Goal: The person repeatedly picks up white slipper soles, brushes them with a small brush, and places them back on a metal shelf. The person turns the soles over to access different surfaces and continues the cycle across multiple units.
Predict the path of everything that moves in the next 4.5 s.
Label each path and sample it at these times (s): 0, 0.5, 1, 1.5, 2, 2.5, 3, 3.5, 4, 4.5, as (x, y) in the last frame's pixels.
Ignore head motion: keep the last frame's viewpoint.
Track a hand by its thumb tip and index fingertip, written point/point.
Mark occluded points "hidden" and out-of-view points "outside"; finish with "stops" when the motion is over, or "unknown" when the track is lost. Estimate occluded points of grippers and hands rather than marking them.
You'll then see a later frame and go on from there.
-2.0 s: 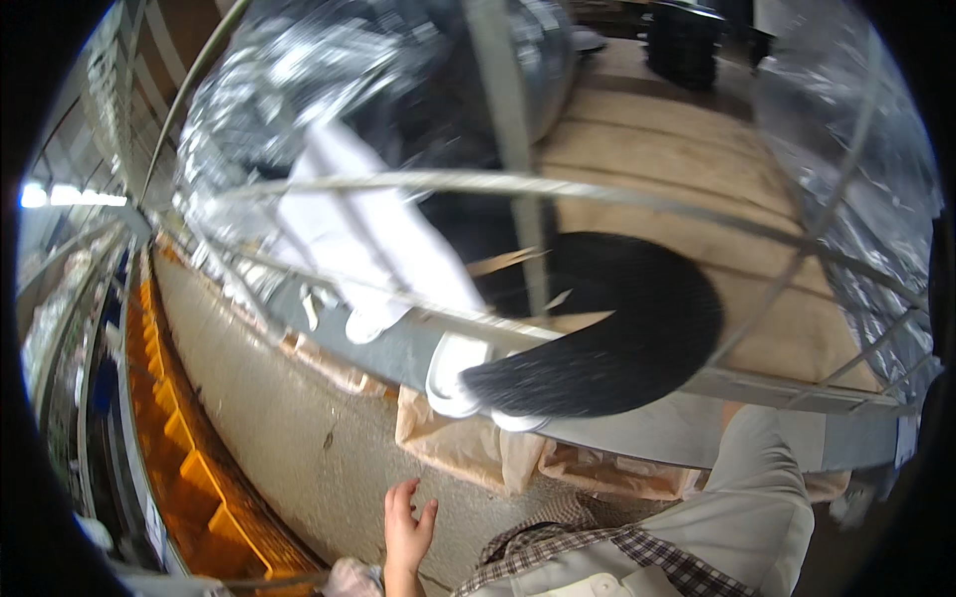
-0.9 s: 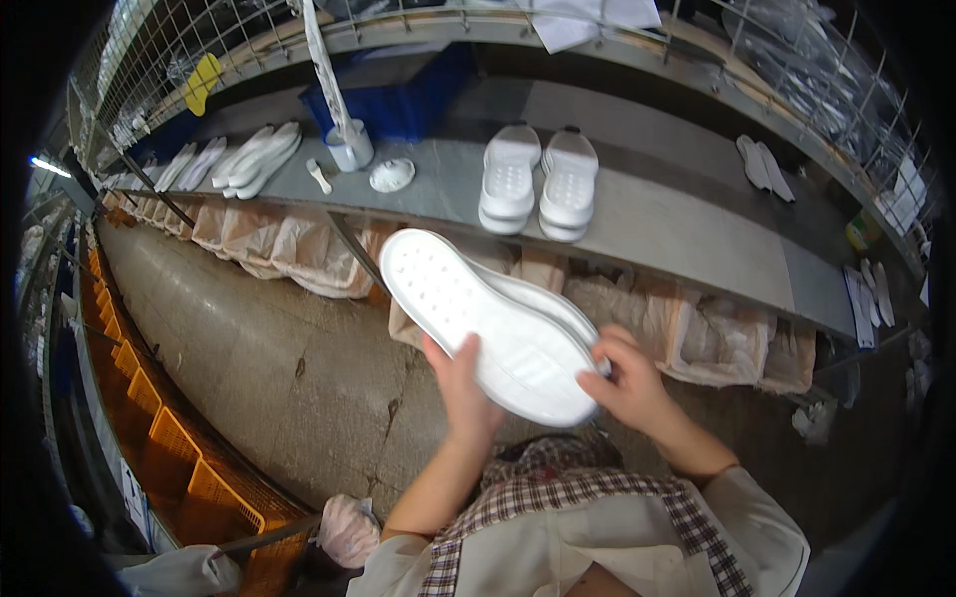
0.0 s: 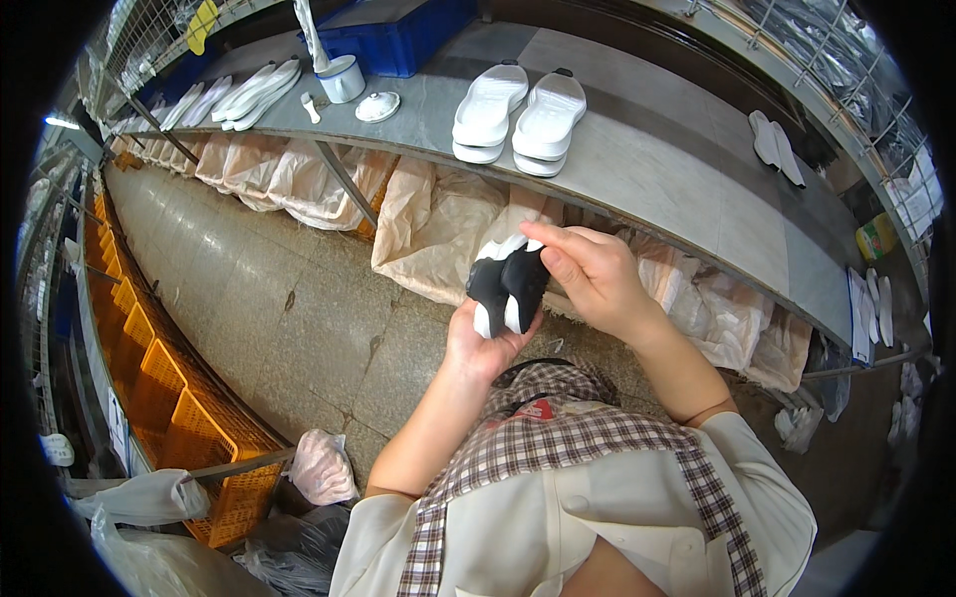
white shoe sole with black tread: (523, 281) (506, 276) (499, 244) (484, 223) (491, 231) (499, 246) (501, 270) (489, 256) (483, 260) (469, 267)
white shoe sole with black tread: (488, 284) (459, 281) (456, 270) (450, 253) (445, 264) (456, 305) (455, 293) (457, 285) (454, 287) (439, 291)
left hand: (485, 281)/(508, 266) (441, 274)/(469, 261) (423, 263)/(470, 237) (430, 245)/(479, 219) (441, 269)/(474, 225) (472, 280)/(464, 237) (462, 267)/(475, 253) (465, 274)/(465, 235) (463, 291)/(472, 233) (444, 272)/(464, 228)
right hand: (541, 258)/(526, 231) (565, 277)/(539, 279) (548, 242)/(502, 217) (543, 281)/(513, 225) (522, 304)/(509, 232) (518, 331)/(510, 257) (535, 296)/(509, 256) (556, 301)/(514, 275) (537, 388)/(517, 286) (527, 392)/(505, 272)

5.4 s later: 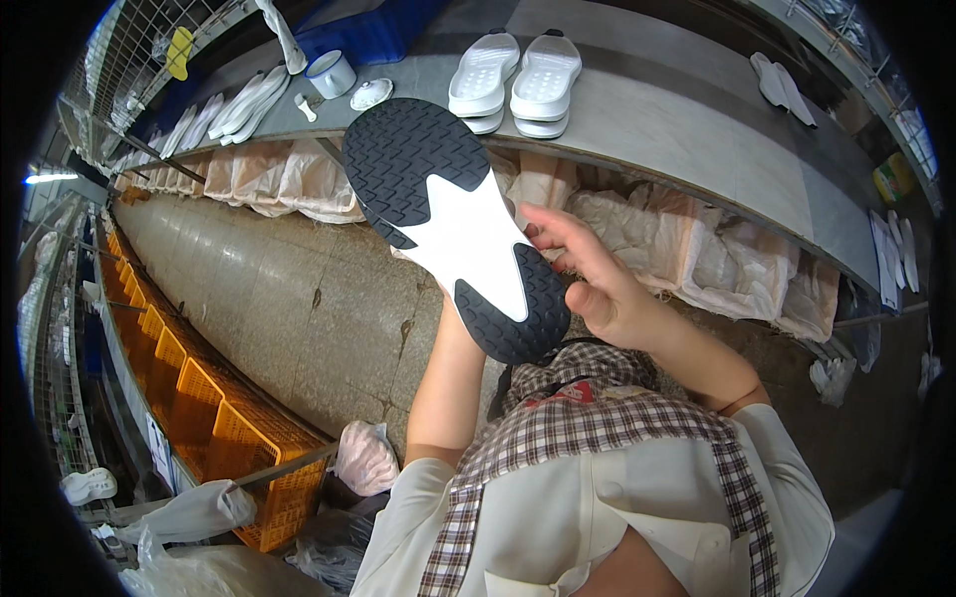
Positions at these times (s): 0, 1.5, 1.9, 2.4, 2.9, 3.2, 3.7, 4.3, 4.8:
white shoe sole with black tread: (460, 231) (658, 110) stops
white shoe sole with black tread: (411, 243) (500, 209) (512, 211) (386, 261) (307, 320) (286, 321) (280, 274) (278, 253) (269, 255)
small white brush: (305, 107) (305, 107) (305, 107) (305, 107) (305, 107) (304, 103) (311, 53) (347, 56) (254, 249)
left hand: (466, 227)/(514, 216) (466, 180)/(521, 152) (473, 182)/(548, 159) (319, 266)/(377, 211) (269, 341)/(290, 291) (255, 349)/(266, 305) (249, 298)/(264, 261) (245, 269)/(262, 231) (236, 265)/(257, 229)
right hand: (571, 293)/(529, 213) (688, 163)/(657, 170) (619, 254)/(609, 226) (479, 259)/(471, 251) (325, 152)/(324, 144) (313, 118)/(314, 114) (326, 49)/(324, 50) (355, 46)/(360, 46) (281, 222)/(270, 223)

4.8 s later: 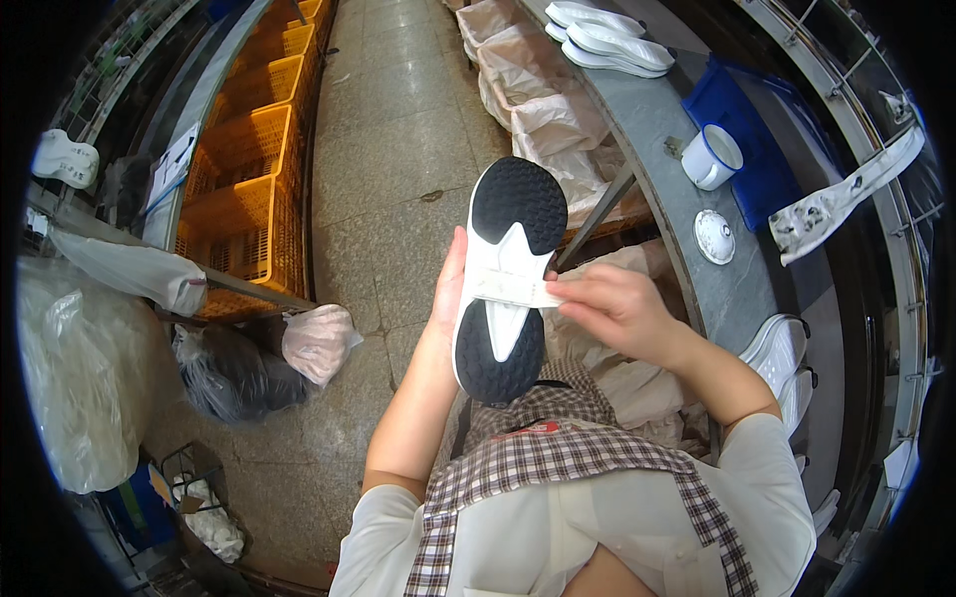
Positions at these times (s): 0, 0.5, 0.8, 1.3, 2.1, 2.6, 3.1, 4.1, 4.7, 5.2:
white shoe sole with black tread: (506, 279) (488, 303) (484, 310) (435, 314) (410, 369) (617, 481) (772, 561) (763, 532) stops
white shoe sole with black tread: (815, 532) (815, 532) (815, 532) (815, 532) (815, 532) (815, 532) (815, 532) hidden hidden (782, 548)
white shoe sole with black tread: (817, 518) (817, 518) (817, 518) (817, 518) (817, 518) (817, 518) (817, 518) hidden hidden (778, 561)
small white brush: (515, 291) (491, 309) (479, 287) (667, 171) (684, 202) stops
left hand: (459, 228)/(526, 231) (444, 249)/(497, 254) (448, 255)/(499, 262) (369, 274)/(458, 244) (346, 325)/(424, 298) (606, 472)/(594, 408) (689, 568)/(705, 550) (653, 542)/(656, 531) (644, 549)/(647, 535) (671, 567)/(685, 539)
right hand: (569, 305)/(558, 280) (541, 321)/(529, 303) (532, 303)/(521, 283) (663, 176)/(660, 181) (638, 242)/(638, 227) (592, 517)/(645, 504) (743, 571)/(748, 567) (797, 534)/(795, 536) (806, 522)/(805, 516) (771, 572)/(779, 559)

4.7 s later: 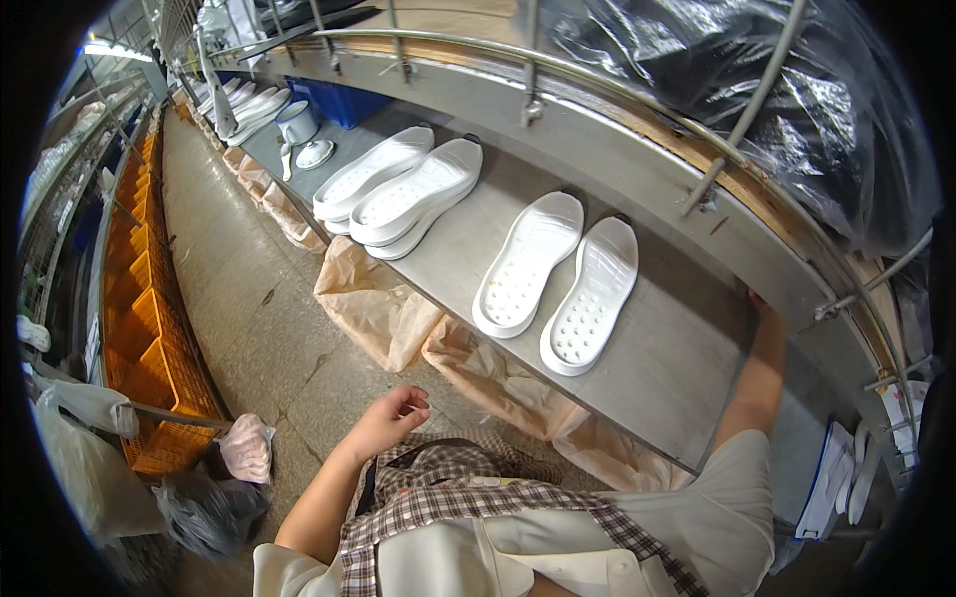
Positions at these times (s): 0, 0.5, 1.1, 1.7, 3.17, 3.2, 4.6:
white shoe sole with black tread: hidden (708, 305) (269, 403) (216, 407) (234, 412) (232, 413) (188, 375)
white shoe sole with black tread: hidden (687, 309) (271, 384) (226, 384) (238, 384) (237, 384) (203, 376)
left hand: (425, 414)/(423, 399) (420, 404)/(417, 363) (298, 366)/(325, 361) (268, 378)/(285, 375) (251, 370)/(285, 358) (248, 369)/(283, 357) (215, 368)/(252, 346)
right hand: (770, 271)/(763, 269) (721, 335)/(716, 313) (282, 450)/(270, 355) (210, 444)/(225, 349) (255, 455)/(228, 352) (256, 457)/(228, 353) (214, 409)/(239, 358)

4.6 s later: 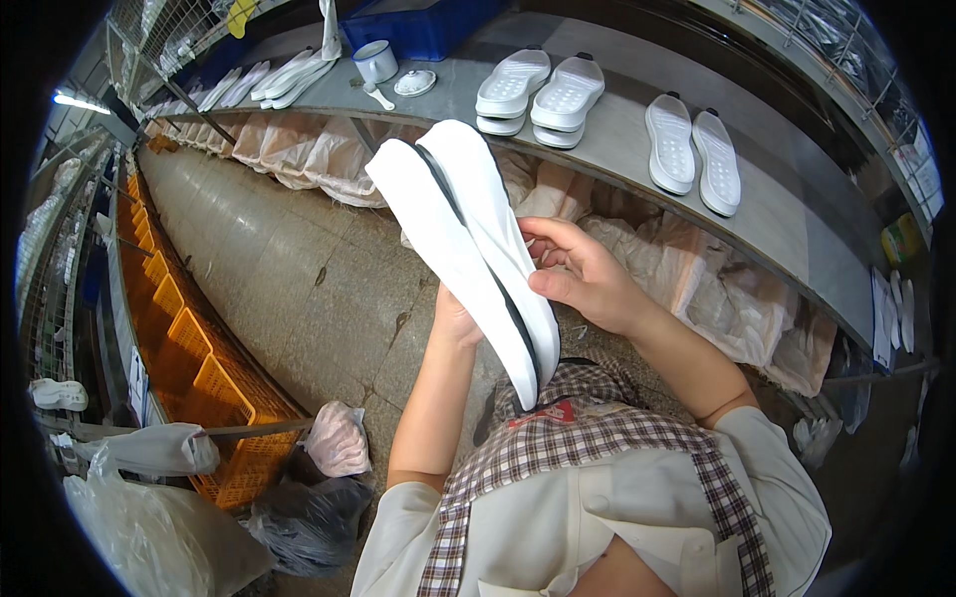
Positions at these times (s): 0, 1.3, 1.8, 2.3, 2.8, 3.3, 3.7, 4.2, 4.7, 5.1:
white shoe sole with black tread: (497, 239) (496, 222) (522, 227) (514, 238) (517, 223) (520, 227) (516, 239) (477, 263) (474, 263) (536, 231)
white shoe sole with black tread: (456, 269) (458, 270) (480, 288) (473, 247) (472, 237) (479, 240) (484, 251) (443, 272) (466, 264) (485, 259)
left hand: (475, 251)/(507, 221) (492, 254)/(489, 221) (503, 244)/(502, 214) (482, 248)/(500, 233) (473, 254)/(477, 230) (474, 255)/(481, 229) (490, 255)/(489, 231) (458, 248)/(497, 230) (455, 246)/(497, 228) (444, 243)/(508, 209)
right hand: (533, 278)/(515, 227) (523, 322)/(533, 225) (528, 284)/(539, 206) (572, 242)/(538, 212) (579, 256)/(544, 236) (587, 252)/(543, 237) (585, 251)/(535, 236) (546, 309)/(518, 253) (537, 367)/(565, 279) (587, 339)/(608, 233)

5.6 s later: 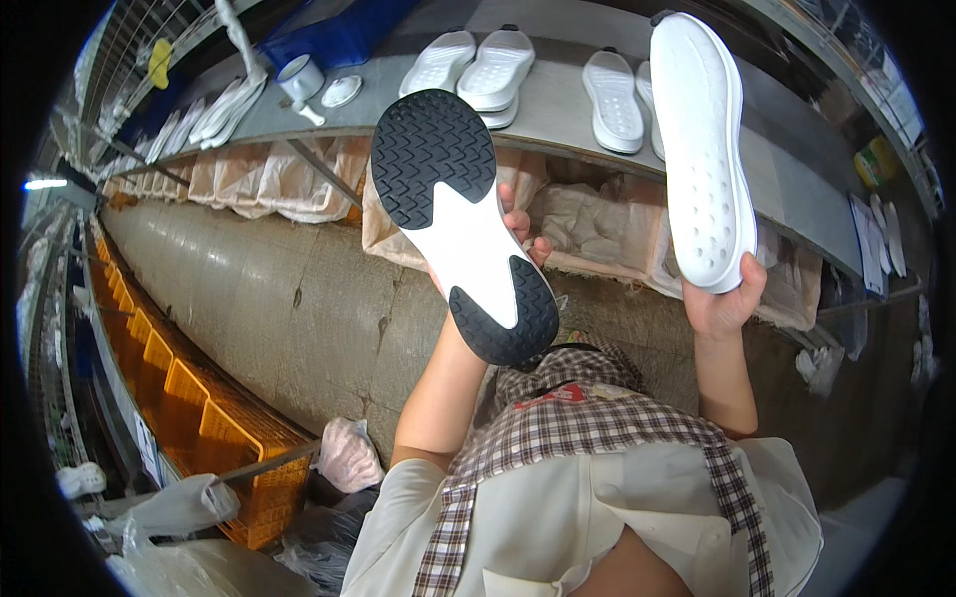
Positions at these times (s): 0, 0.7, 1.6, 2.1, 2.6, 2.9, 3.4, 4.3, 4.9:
white shoe sole with black tread: (702, 152) (787, 282) (770, 169) stops
white shoe sole with black tread: (465, 234) (724, 158) (749, 196) (288, 328) (229, 319) (212, 255) (214, 208) (187, 214) (183, 220)
small white brush: (309, 113) (309, 113) (309, 113) (309, 113) (299, 113) (312, 112) (300, 68) (197, 177) (212, 182)
left hand: (431, 219)/(483, 185) (729, 143)/(733, 139) (719, 193)/(737, 187) (261, 351)/(287, 310) (210, 340)/(222, 309) (192, 274)/(208, 249) (192, 220)/(211, 198) (169, 219)/(189, 195) (165, 224)/(184, 202)
right hand: (753, 256)/(723, 196) (803, 334)/(813, 313) (718, 301)/(784, 259) (386, 257)/(391, 256) (319, 129)/(324, 124) (327, 121)/(334, 114) (309, 65)/(318, 65) (218, 168)/(212, 164) (232, 171)/(229, 169)

